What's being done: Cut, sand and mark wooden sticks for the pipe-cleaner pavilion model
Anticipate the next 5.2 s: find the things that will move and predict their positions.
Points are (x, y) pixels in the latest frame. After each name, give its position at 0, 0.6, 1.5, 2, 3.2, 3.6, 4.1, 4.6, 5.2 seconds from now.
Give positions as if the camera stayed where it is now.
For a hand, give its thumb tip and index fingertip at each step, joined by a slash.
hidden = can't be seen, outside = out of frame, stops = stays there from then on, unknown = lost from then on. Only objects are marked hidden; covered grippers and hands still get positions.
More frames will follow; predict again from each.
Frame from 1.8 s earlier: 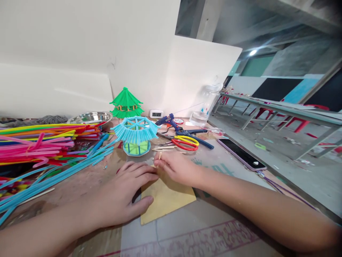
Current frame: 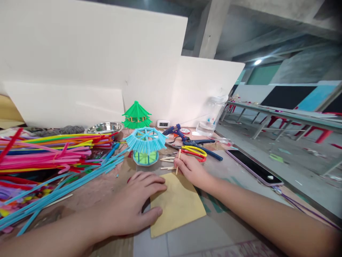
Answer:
yellow sandpaper sheet: (175, 203) (175, 203) (167, 201) stops
short wooden stick: (178, 162) (175, 165) (166, 175) (165, 175) hidden hidden (185, 168) (182, 169) (180, 165)
left hand: (159, 210)/(168, 190) (159, 213)/(169, 191) (156, 185)/(160, 185) (159, 190)/(159, 190) (153, 195)/(163, 191) (153, 195)/(162, 192) (154, 196)/(162, 192) (155, 197)/(162, 192) (142, 161)/(135, 171)
right hand: (174, 158)/(176, 167) (172, 162)/(174, 171) (168, 171)/(168, 171) (167, 172)/(167, 172) (172, 168)/(171, 169) (174, 167)/(172, 168) (175, 164)/(169, 165) stops

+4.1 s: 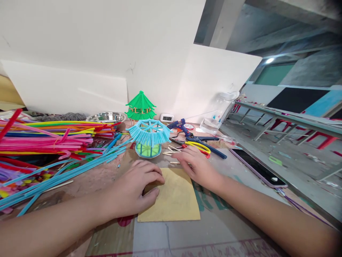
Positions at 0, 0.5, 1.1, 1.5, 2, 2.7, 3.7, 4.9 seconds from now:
short wooden stick: (189, 164) (186, 164) (184, 161) (183, 161) (181, 160) (180, 160) (172, 155) (171, 156)
left hand: (157, 189)/(165, 186) (157, 190)/(164, 186) (146, 154)/(138, 163) (145, 151)/(143, 146) (150, 158)/(151, 154) (151, 156)/(148, 156) (137, 144)/(136, 143) (138, 156)/(134, 151)
right hand: (179, 159)/(173, 159) (179, 162)/(174, 161) (178, 159)/(173, 161) (176, 160)/(172, 162) (175, 160)/(171, 162) (175, 160)/(171, 163) (175, 164)/(169, 166) (175, 160)/(170, 162)

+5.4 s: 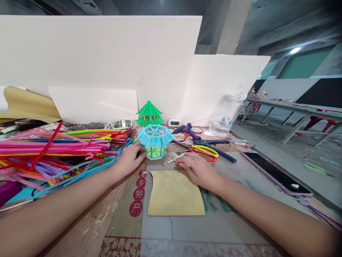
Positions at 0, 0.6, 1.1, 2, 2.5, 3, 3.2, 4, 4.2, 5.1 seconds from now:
blue pipe-cleaner pavilion model: (155, 141) (158, 141) (162, 144) (160, 148) (160, 147) (163, 147) (164, 148) (167, 150) (166, 150) (163, 148)
left hand: (147, 154)/(144, 154) (151, 149)/(150, 148) (156, 145)/(160, 141) (155, 147)/(159, 144) (156, 146)/(159, 140) unknown
right hand: (180, 164)/(175, 165) (184, 152)/(181, 156) (178, 148)/(172, 157) (170, 152)/(168, 163) (170, 151)/(169, 162) (176, 148)/(172, 158) (179, 145)/(167, 155) (178, 147)/(166, 156) (178, 148)/(166, 160) (179, 148)/(169, 160)

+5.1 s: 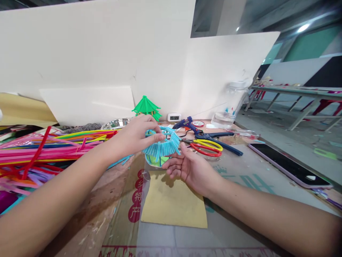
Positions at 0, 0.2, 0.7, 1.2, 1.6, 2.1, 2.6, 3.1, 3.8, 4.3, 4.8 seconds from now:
blue pipe-cleaner pavilion model: (160, 146) (163, 147) (164, 147) (165, 149) (160, 146) (163, 147) (168, 148) (169, 148) (166, 151) (162, 149) (162, 149)
left hand: (165, 137)/(161, 138) (172, 142)/(165, 145) (171, 143)/(162, 148) (173, 145)/(162, 149) (161, 142)/(156, 145) (171, 143)/(165, 146) (171, 145)/(163, 150) (172, 146)/(163, 151) (177, 147)/(165, 152) (169, 147)/(161, 149) (168, 148)/(159, 148)
right hand: (179, 144)/(167, 159) (178, 145)/(167, 161) (178, 145)/(165, 161) (178, 145)/(165, 161) (179, 145)/(167, 159) (179, 145)/(169, 159) (177, 146)/(165, 163) (177, 148)/(164, 167) (180, 147)/(167, 164) (178, 148)/(168, 165) (176, 148)/(164, 165)

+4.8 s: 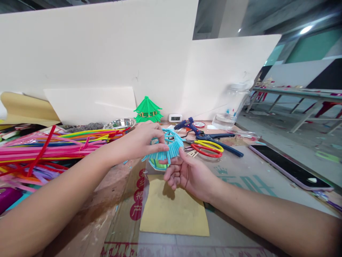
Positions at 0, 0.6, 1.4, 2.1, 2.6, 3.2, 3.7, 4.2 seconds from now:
left hand: (170, 148)/(160, 148) (171, 144)/(164, 146) (172, 145)/(161, 149) (173, 146)/(161, 150) (170, 144)/(159, 147) (170, 146)/(162, 148) (165, 142)/(161, 145) (172, 148)/(160, 151)
right hand: (178, 148)/(165, 165) (178, 147)/(168, 164) (179, 146)/(173, 163) (180, 147)/(167, 167) (180, 146)/(173, 165) (179, 147)/(169, 164) (179, 147)/(176, 163) (177, 146)/(170, 167)

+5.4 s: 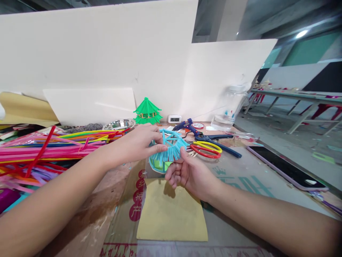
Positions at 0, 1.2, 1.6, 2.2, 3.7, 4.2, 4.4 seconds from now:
blue pipe-cleaner pavilion model: (166, 150) (163, 144) (161, 143) (155, 143) stops
short wooden stick: hidden hidden hidden hidden (185, 154) (180, 158) (175, 171)
left hand: (168, 148)/(159, 150) (150, 161)/(144, 158) (151, 149)/(149, 148) (144, 162)/(146, 169) (163, 186)/(163, 179) stops
right hand: (179, 147)/(168, 171) (192, 166)/(200, 172) (193, 161)/(197, 165) (197, 165)/(197, 167) (184, 158)/(184, 153) (179, 159)/(179, 160) (170, 175)/(172, 178)

